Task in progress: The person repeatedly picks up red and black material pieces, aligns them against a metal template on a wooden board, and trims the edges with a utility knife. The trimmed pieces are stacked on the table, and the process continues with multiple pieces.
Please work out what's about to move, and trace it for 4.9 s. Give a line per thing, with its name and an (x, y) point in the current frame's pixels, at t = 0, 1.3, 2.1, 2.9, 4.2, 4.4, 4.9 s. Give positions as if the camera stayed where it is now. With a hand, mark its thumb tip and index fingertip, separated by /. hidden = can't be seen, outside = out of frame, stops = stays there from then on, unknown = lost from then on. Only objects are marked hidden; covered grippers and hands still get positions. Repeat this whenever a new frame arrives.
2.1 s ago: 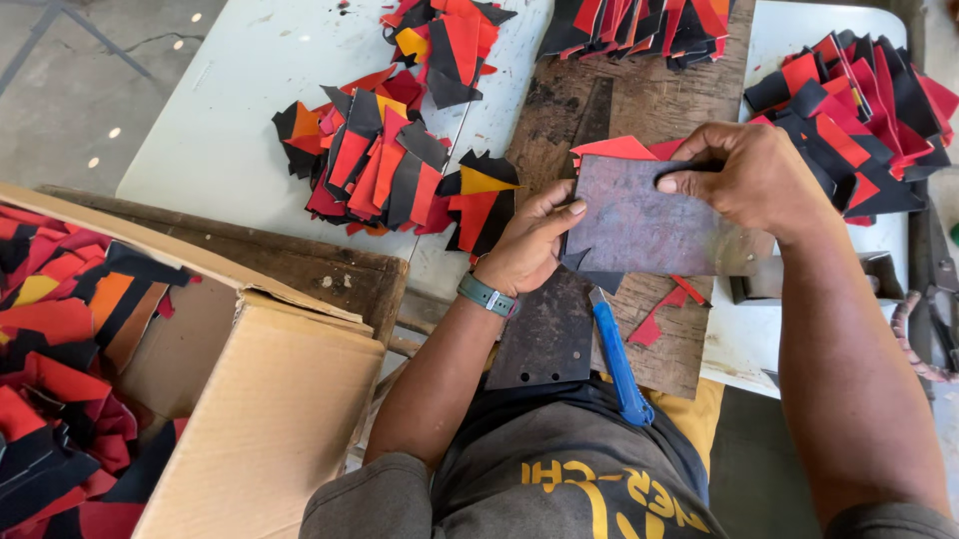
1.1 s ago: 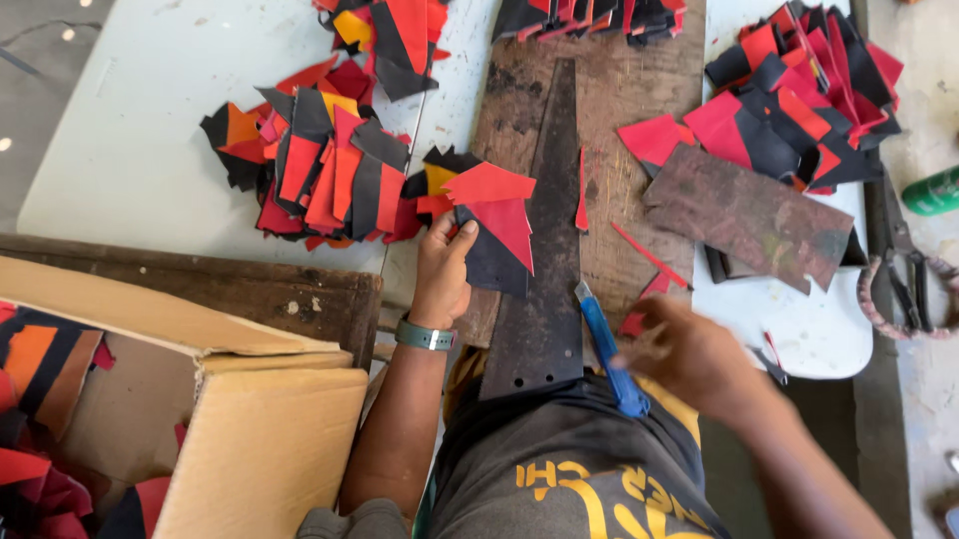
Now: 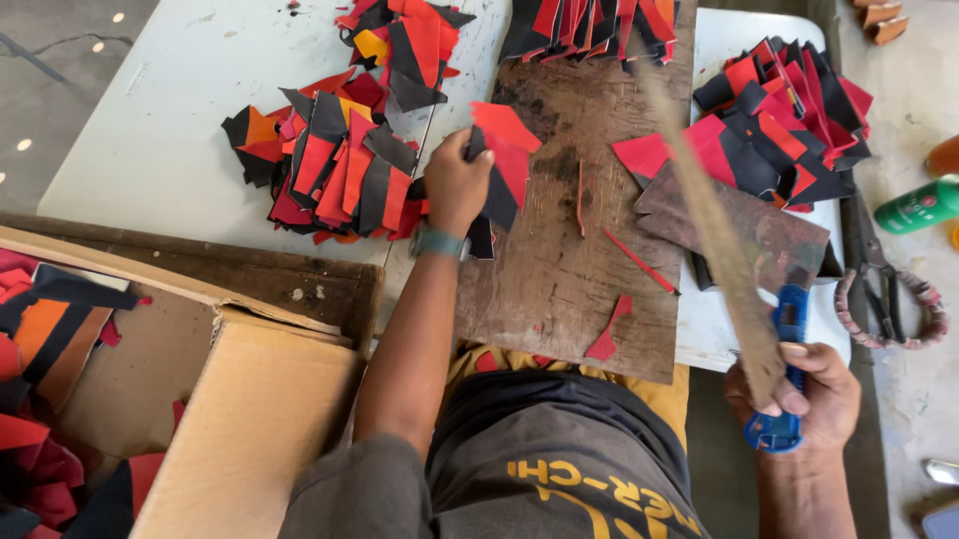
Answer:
long tapered saw blade: (716, 247) (565, 264) (566, 255) (593, 246) (612, 262) stops
blue utility knife: (785, 359) (630, 383) (620, 371) (670, 216) (687, 317) (721, 323) (677, 216)
orange, red and black pointed piece: (502, 162) (559, 172) (561, 170) (588, 149) (603, 171) stops
left hand: (490, 149)/(476, 129) (568, 228)/(564, 181) (568, 223)/(561, 172) (602, 215)/(596, 134) (614, 230)/(610, 150) stops
right hand: (797, 357)/(776, 340) (606, 381)/(612, 335) (604, 369)/(608, 326) (646, 152)/(657, 161) (646, 254)/(668, 255) (662, 245)/(681, 249) (630, 165)/(648, 168)

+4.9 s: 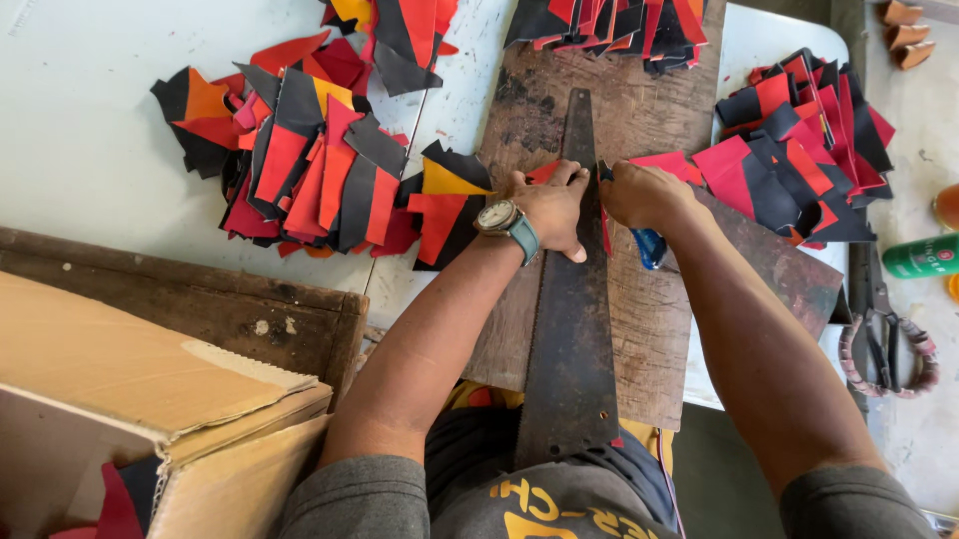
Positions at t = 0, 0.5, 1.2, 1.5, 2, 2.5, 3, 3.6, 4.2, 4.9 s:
rectangular metal template: (772, 266) (772, 266) (772, 266) (772, 266) (772, 266) (772, 266) (772, 266) (772, 266) (772, 266) (742, 259)
long tapered saw blade: (572, 299) (569, 297) (573, 295) (570, 299) (567, 298) (569, 302) (570, 297) (573, 305) (487, 275) (487, 224)
blue utility knife: (640, 232) (640, 340) (641, 222) (633, 259) (685, 364) (641, 235) (639, 303) (643, 396) (656, 356) (657, 361)
orange, red and black pointed piece: (566, 187) (568, 189) (564, 185) (561, 187) (566, 184) (561, 189) (556, 186) (546, 193) (546, 193) (564, 179)
left hand: (579, 263)/(582, 167) (577, 264)/(578, 168) (575, 258)/(578, 168) (578, 260)/(578, 169) (574, 257)/(581, 169) (574, 260)/(573, 171) (578, 259)/(578, 172) (566, 276)/(532, 243) (467, 210)/(444, 188) (581, 175)/(568, 149)
right hand: (600, 187)/(618, 189) (603, 281)/(624, 279) (594, 173)/(616, 178) (602, 217)/(603, 218) (641, 297)/(651, 298) (609, 180)/(626, 187) (601, 248)/(614, 252) (600, 351)/(623, 325) (593, 326)/(613, 283) (719, 234)/(737, 195)

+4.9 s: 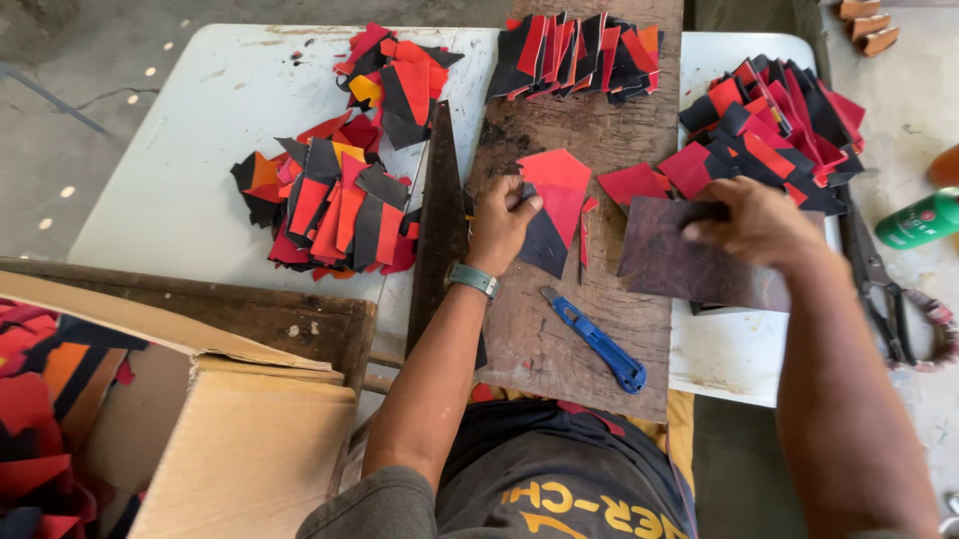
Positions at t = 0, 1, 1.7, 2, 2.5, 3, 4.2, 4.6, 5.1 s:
rectangular metal template: (707, 255) (647, 232) (741, 301) (772, 347) (819, 342) stops
orange, red and black pointed piece: (551, 207) (598, 166) (547, 212) (554, 205) (576, 199) (596, 188) (579, 183) (612, 169) (609, 163)
red and black four-sided piece: (632, 186) (632, 186) (632, 186) (632, 186) (653, 209) (682, 181) (638, 257) stops
narrow orange, red and black piece: hidden hidden hidden hidden hidden hidden (670, 209) (688, 173) (682, 176)
left hand: (544, 195)/(533, 176) (564, 214)/(569, 190) (527, 203)/(531, 192) (544, 199)/(547, 184) (560, 186)/(568, 179) (585, 191)/(586, 164) (571, 178)/(576, 161) (597, 166)/(603, 144) (597, 159)/(604, 138)
right hand: (684, 235)/(701, 198) (649, 192)/(669, 151) (739, 260)/(735, 242) (761, 307)/(762, 290) (658, 245)/(688, 202) (677, 227)/(683, 195) (679, 238)/(701, 217) (701, 212)/(706, 202) (696, 212)/(700, 203)

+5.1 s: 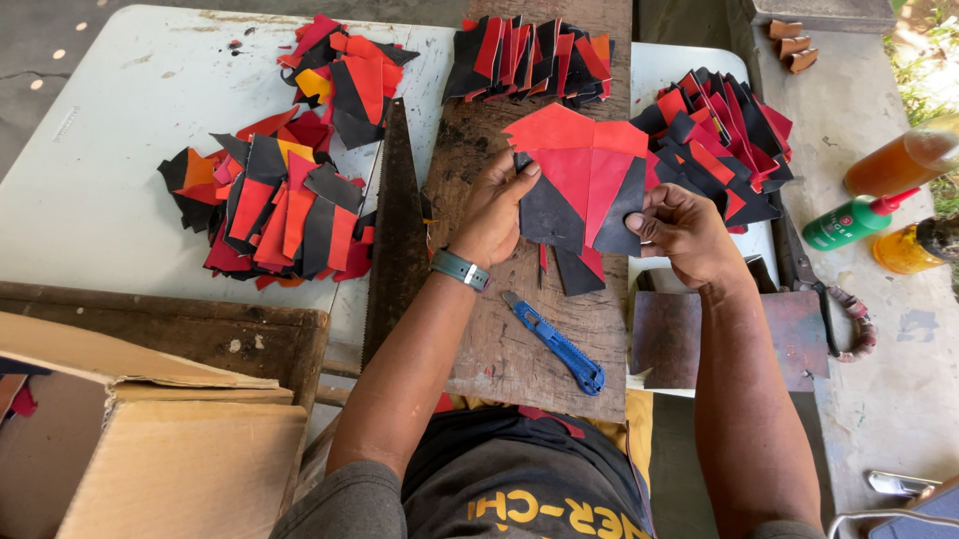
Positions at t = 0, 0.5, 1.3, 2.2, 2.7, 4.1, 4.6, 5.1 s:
long tapered saw blade: (397, 240) (397, 240) (397, 240) (397, 240) (397, 240) (433, 226) (503, 264) (782, 181)
blue utility knife: (556, 344) (556, 344) (556, 344) (556, 344) (556, 344) (549, 309) (578, 306) (880, 262)
orange, red and black pointed piece: (551, 172) (549, 175) (550, 144) (471, 38) (491, 25) (496, 5) (496, 5) hidden
red and black four-sided piece: (580, 268) (580, 268) (580, 268) (580, 268) (580, 268) (580, 268) (580, 268) (618, 243)
narrow orange, red and black piece: (617, 186) (589, 187) (581, 154) (488, 44) (507, 31) hidden hidden hidden
thin red trimmed strip: (542, 262) (542, 262) (542, 262) (542, 262) (542, 262) (542, 262) (542, 262) (559, 247)
left hand: (538, 167)/(544, 147) (552, 188)/(549, 166) (549, 167)/(537, 144) (491, 48)/(472, 26) (516, 23)/(494, 13) (411, 236)/(398, 221) (420, 230)/(399, 232) (613, 187)/(604, 177)
right hand: (631, 220)/(635, 211) (601, 230)/(597, 190) (563, 187)/(563, 148) (583, 208)/(588, 165) (585, 228)/(590, 189) (496, 319)/(504, 282) (528, 315)/(526, 258) (819, 252)/(859, 203)

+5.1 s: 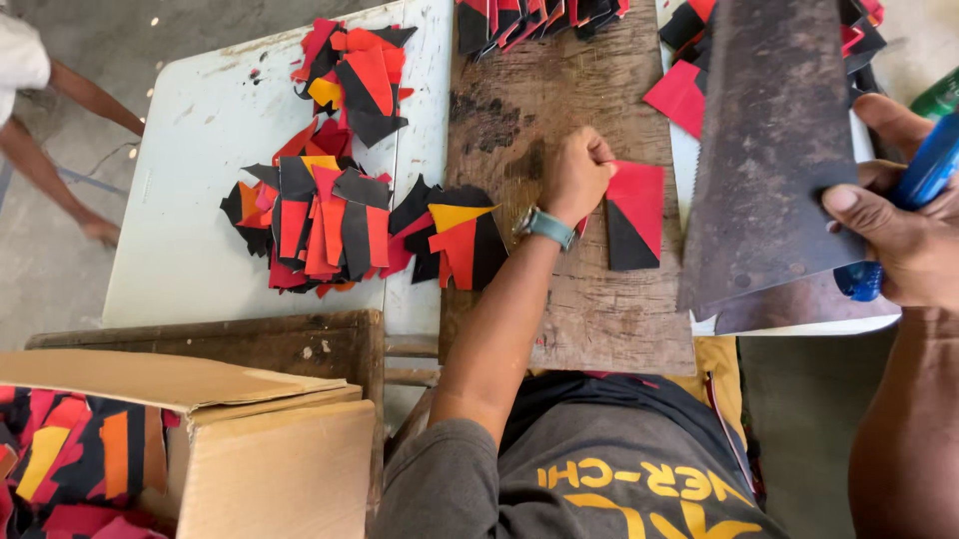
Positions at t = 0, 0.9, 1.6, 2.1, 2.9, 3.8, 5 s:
long tapered saw blade: (772, 135) (752, 147) (749, 145) (744, 143) (802, 119) (766, 135) (747, 122)
blue utility knife: (914, 187) (885, 267) (890, 264) (900, 219) outside (906, 243) (890, 207)
red and black four-sided piece: (634, 214) (643, 160) stops
yellow, orange and black piece: (462, 237) (463, 258) (455, 259) (461, 258) (507, 190) (347, 47) (351, 82)
orange and black piece with red stripe: hidden (345, 221) (345, 221) (345, 221) (345, 221) (345, 221) (509, 232)
thin red trimmed strip: (581, 226) (631, 151) stops
left hand: (623, 159)/(613, 151) (479, 236)/(451, 213) (355, 196)/(330, 186) (447, 235)/(410, 230) (471, 186)/(468, 183) (330, 3)/(299, 10) (516, 230)/(493, 227)
right hand: (839, 189)/(883, 127) (805, 197)/(814, 189) (831, 188)/(852, 150) (847, 188)/(867, 148) (909, 197)/(940, 152) (857, 207)/(877, 168) (820, 202)/(847, 148)

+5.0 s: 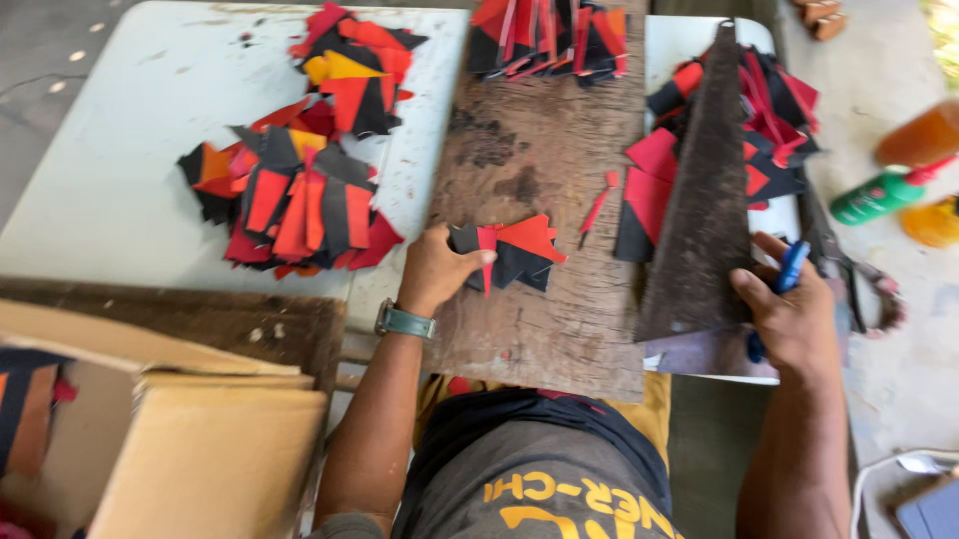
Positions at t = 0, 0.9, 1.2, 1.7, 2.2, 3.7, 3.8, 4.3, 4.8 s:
rectangular metal template: (712, 355) (712, 355) (712, 355) (712, 355) (712, 355) (717, 259) (687, 259) (679, 252) (734, 267)
long tapered saw blade: (704, 202) (609, 233) stops
blue utility knife: (781, 287) (689, 288) (566, 270) (590, 272) (630, 268) (813, 216) (761, 205) (757, 200) hidden
orange and black piece with red stripe: (506, 252) (482, 246) (480, 270) (491, 280) (569, 220) (599, 245) (609, 242) (590, 236) hidden
left hand: (486, 253)/(465, 247) (458, 259)/(448, 250) (474, 276)/(474, 261) (481, 285)/(493, 257) (534, 220)/(540, 195) (570, 224)/(588, 217) (583, 226)/(601, 221) (582, 211)/(592, 201) unknown
right hand: (734, 275)/(756, 236) (640, 287)/(651, 258) (547, 266)/(535, 239) (564, 243)/(552, 239) (613, 233)/(615, 231) (762, 238)/(779, 234) (731, 236)/(756, 231) (717, 232)/(742, 230) (766, 254)/(779, 266)

